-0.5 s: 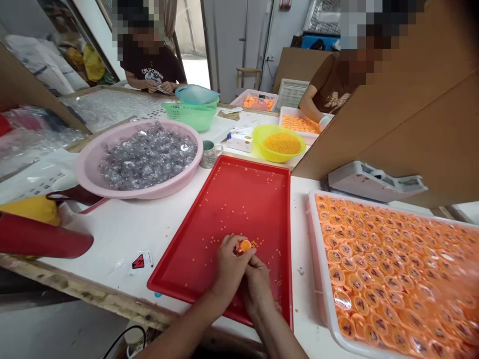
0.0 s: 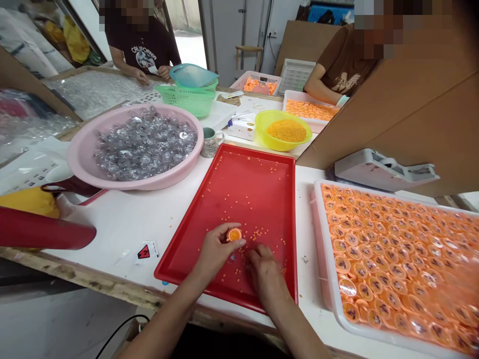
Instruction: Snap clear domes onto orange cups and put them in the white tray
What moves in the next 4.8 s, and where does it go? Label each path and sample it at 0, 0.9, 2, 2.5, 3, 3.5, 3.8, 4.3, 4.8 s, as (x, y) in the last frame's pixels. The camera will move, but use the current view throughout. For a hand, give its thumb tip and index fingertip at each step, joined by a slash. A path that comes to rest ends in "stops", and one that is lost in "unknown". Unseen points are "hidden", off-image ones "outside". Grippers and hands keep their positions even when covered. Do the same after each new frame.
orange cup: (234, 235) (237, 255) (227, 256) (234, 253) (241, 250) (248, 246) (253, 248) (254, 242) (260, 248)
clear plastic dome: hidden (256, 256) (240, 257) (249, 256) (259, 254) (269, 253) (264, 255) (263, 255) (261, 247)
left hand: (243, 239)/(240, 227) (245, 262)/(244, 254) (235, 265)/(235, 252) unknown
right hand: (255, 263)/(245, 261) (262, 262)/(255, 255) (244, 246)/(238, 248) (243, 244)/(242, 237) (257, 250)/(256, 241) (269, 251)/(269, 249) (265, 251)/(267, 252) (263, 253)/(266, 256) (266, 247)/(269, 251)

